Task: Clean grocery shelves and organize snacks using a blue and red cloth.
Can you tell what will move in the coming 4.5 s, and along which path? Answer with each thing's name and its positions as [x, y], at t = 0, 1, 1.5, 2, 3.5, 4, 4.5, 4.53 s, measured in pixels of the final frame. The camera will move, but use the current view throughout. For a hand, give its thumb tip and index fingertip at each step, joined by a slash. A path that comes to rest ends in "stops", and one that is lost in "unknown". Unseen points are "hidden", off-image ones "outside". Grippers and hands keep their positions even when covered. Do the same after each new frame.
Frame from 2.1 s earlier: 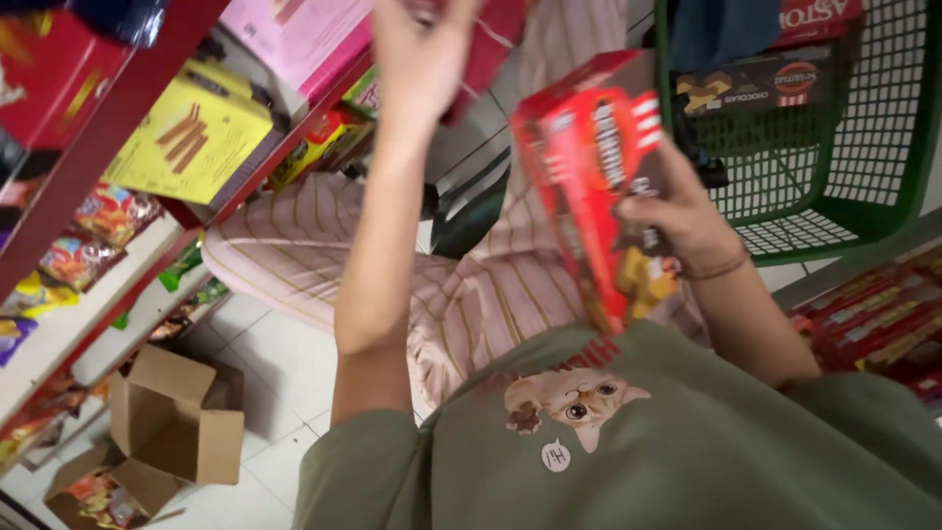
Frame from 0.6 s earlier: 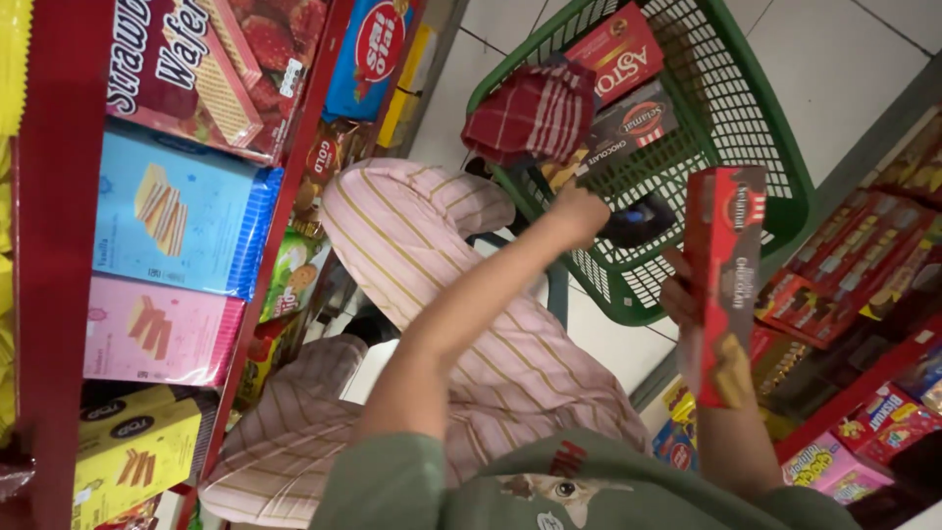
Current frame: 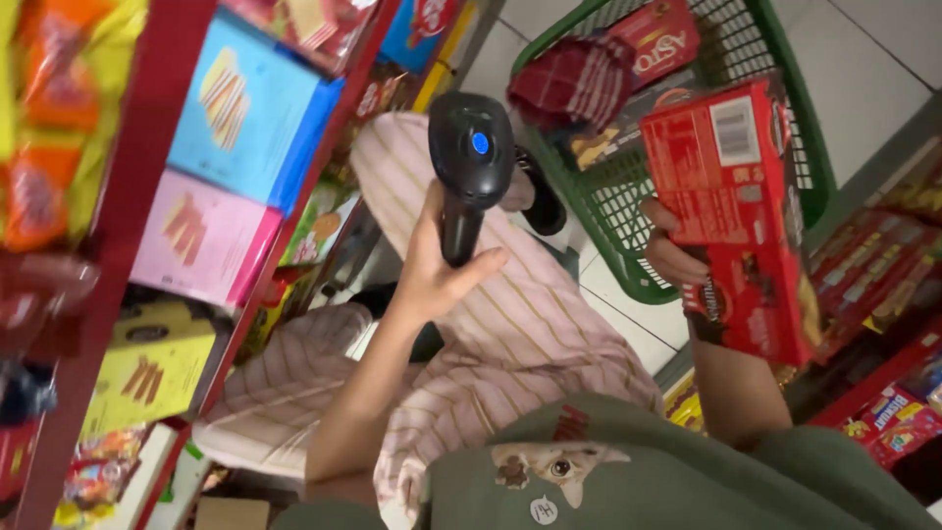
red Selamat chocolate wafer box: [732, 218] [659, 266] [854, 260] [906, 365] outside outside outside outside
black barcode scanner: [469, 155] [499, 390] [634, 199] [652, 170] hidden [372, 516] stops
left hand: [502, 255]/[455, 170] [514, 464]/[500, 375] [603, 217]/[636, 196] [617, 202]/[625, 189] outside outside outside outside
right hand: [735, 184]/[664, 174] [650, 219]/[568, 232] [850, 249]/[805, 233] [893, 339]/[872, 322] outside/[169, 467] outside outside outside

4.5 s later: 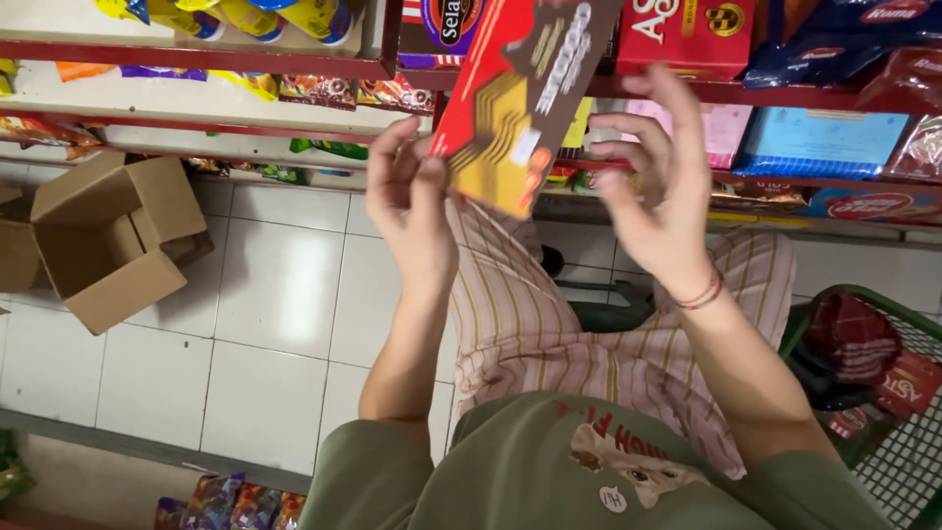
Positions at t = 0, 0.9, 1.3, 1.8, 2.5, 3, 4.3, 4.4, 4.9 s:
red Selamat chocolate wafer box: [527, 81] [571, 182] [575, 115] [478, 60] [576, 19] [572, 19] outside outside hidden
black barcode scanner: [835, 392] [835, 392] [835, 392] [835, 392] [835, 392] [835, 392] [835, 392] [835, 392] [834, 422]
left hand: [429, 162]/[413, 121] [423, 196]/[419, 108] [530, 280]/[512, 171] [469, 175]/[433, 117] [546, 83]/[527, 17] [543, 31]/outside [500, 38]/outside [519, 101]/[507, 78] [735, 273]/[761, 266]
right hand: [586, 175]/[638, 86] [628, 281]/[590, 187] [604, 202]/[596, 109] [606, 140]/[625, 73] [615, 89]/[648, 26] [609, 38]/outside [644, 59]/[669, 10] [705, 183]/[730, 150] [800, 408]/[852, 441]

